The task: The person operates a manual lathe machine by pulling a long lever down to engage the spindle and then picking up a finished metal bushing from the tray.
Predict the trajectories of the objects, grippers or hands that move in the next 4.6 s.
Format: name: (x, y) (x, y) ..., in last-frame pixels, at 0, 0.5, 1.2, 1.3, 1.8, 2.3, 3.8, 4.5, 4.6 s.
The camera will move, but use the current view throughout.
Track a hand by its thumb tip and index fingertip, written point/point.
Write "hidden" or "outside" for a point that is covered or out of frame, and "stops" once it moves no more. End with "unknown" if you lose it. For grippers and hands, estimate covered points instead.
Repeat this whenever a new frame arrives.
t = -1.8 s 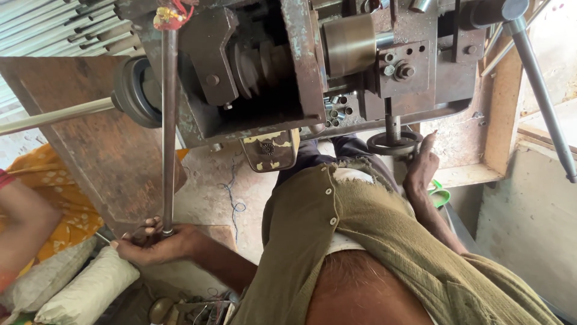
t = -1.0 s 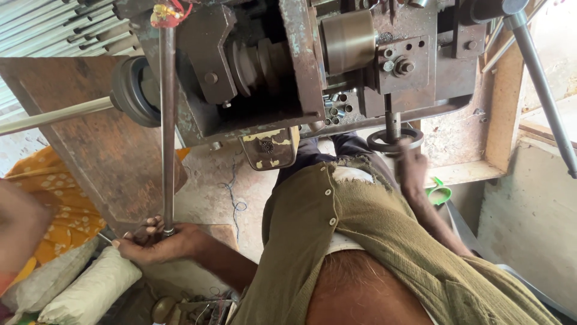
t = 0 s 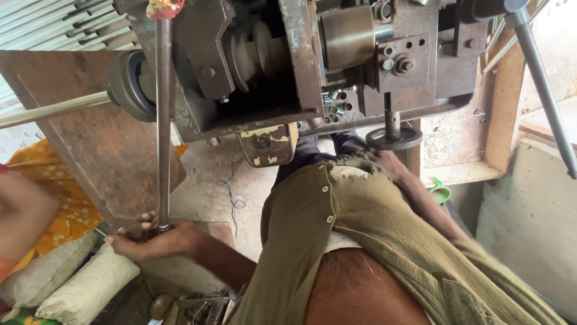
left hand: (111, 240)/(122, 226) (110, 242)/(124, 229) (109, 244)/(125, 229) (109, 244)/(124, 230) (114, 245)/(125, 228) (160, 219)/(132, 243) (119, 245)/(128, 225) (133, 246)/(127, 226) (142, 242)/(128, 229)
right hand: (371, 150)/(365, 145) (401, 143)/(387, 154) (441, 130)/(417, 152) (441, 129)/(416, 151) (397, 143)/(391, 148) (383, 138)/(376, 138) (441, 127)/(418, 152) (374, 150)/(370, 138) (373, 145)/(364, 133)

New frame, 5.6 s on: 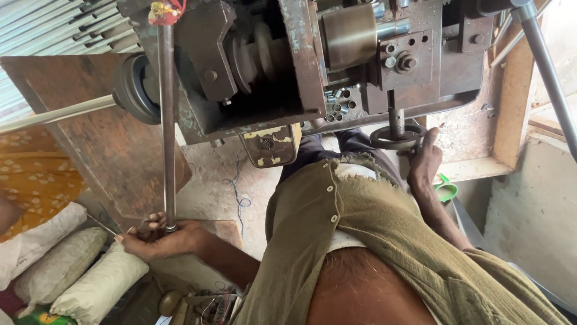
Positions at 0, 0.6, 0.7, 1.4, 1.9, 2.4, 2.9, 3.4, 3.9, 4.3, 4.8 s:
left hand: (119, 239)/(134, 228) (119, 240)/(133, 227) (119, 241)/(132, 228) (134, 245)/(134, 229) (119, 240)/(132, 227) (120, 241)/(134, 229) (120, 241)/(134, 228) (123, 239)/(136, 225) (129, 243)/(139, 227) (132, 230)/(130, 226) (119, 240)/(133, 228)
right hand: (437, 132)/(411, 145) (448, 128)/(421, 150) (448, 125)/(422, 149) (395, 155)/(385, 157) (375, 148)/(372, 154) (406, 138)/(389, 149) (447, 129)/(423, 153) (408, 137)/(396, 151) (387, 154)/(379, 155) (379, 144)/(374, 139) (388, 144)/(384, 147)

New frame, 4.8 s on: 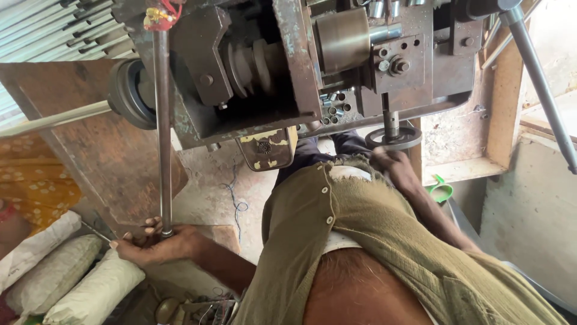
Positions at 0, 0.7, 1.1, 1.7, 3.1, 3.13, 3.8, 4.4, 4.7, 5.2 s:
left hand: (116, 245)/(130, 233) (115, 246)/(131, 234) (119, 247)/(132, 233) (160, 225)/(136, 244) (119, 243)/(133, 231) (119, 243)/(133, 231) (125, 247)/(130, 229) (133, 245)/(124, 233) (121, 246)/(132, 232) (120, 244)/(134, 231)
right hand: (384, 146)/(380, 150) (440, 129)/(414, 153) (407, 138)/(396, 148) (371, 146)/(367, 146) (443, 127)/(419, 151) (443, 126)/(419, 151) (390, 162)/(381, 156) (374, 154)/(369, 152) (376, 156)/(373, 158) (382, 148)/(380, 151)

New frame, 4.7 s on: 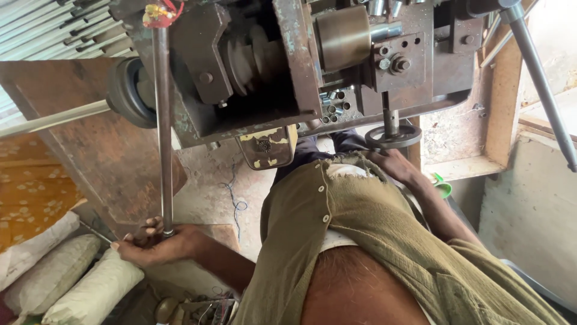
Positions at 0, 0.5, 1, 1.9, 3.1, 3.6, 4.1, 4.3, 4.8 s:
long steel lever with red cloth: (164, 128) (165, 130) (165, 131) (168, 128) (177, 138) (180, 138) (177, 136) (177, 132) (162, 128)
left hand: (119, 247)/(130, 233) (117, 245)/(131, 232) (116, 246)/(131, 234) (137, 249)/(125, 235) (157, 220)/(131, 247) (148, 242)/(125, 243) (136, 252)/(135, 233) (146, 236)/(124, 240) (145, 239)/(132, 237)
right hand: (375, 155)/(372, 158) (381, 148)/(379, 151) (440, 129)/(416, 153) (410, 147)/(403, 151) (379, 153)/(385, 140) (445, 127)/(414, 134) (439, 125)/(412, 142) (382, 146)/(379, 153) (375, 146)/(371, 140)

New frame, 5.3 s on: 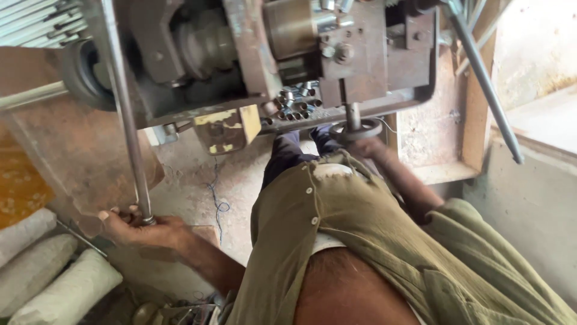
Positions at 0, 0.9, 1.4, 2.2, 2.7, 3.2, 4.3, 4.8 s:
long steel lever with red cloth: (125, 110) (155, 109) (126, 106) (132, 111) (133, 111) (132, 110) (131, 112) (132, 116)
black lathe handwheel: (355, 130) (349, 140) stops
short steel tube: hidden hidden (391, 94) (392, 2) (351, 8) outside outside (346, 0)
left hand: (126, 218)/(112, 210) (176, 191)/(179, 193) (165, 191)/(169, 191) (166, 186)/(156, 182) (166, 186)/(157, 183) stops
right hand: (340, 141)/(336, 133) (389, 93)/(390, 79) (388, 97)/(398, 88) (388, 35)/(401, 16) (372, 29)/(367, 10) (372, 18)/outside outside/(369, 6) outside/(365, 10)

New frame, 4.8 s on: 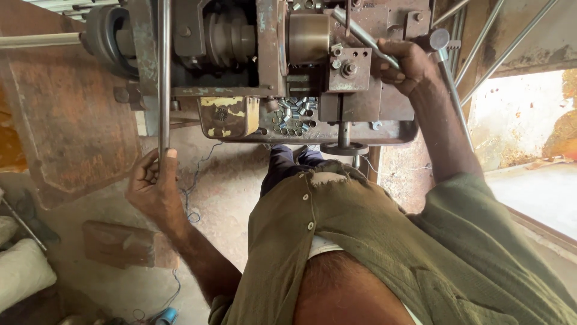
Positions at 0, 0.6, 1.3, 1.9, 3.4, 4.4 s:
long steel lever with red cloth: (164, 77) (167, 77) (170, 86) (173, 99) (198, 120) (201, 113)
short steel tube: (365, 38) (403, 149) (381, 132) hidden hidden hidden
left hand: (171, 151)/(161, 148) (173, 156)/(164, 154) (174, 159)/(166, 160) (176, 161)/(169, 162) (210, 124)/(193, 108) (206, 132)/(193, 116)
right hand: (383, 41)/(379, 49) (400, 152)/(399, 166) (378, 131)/(381, 131) (365, 161)/(358, 159) (339, 201)/(342, 202) (346, 195)/(346, 196)

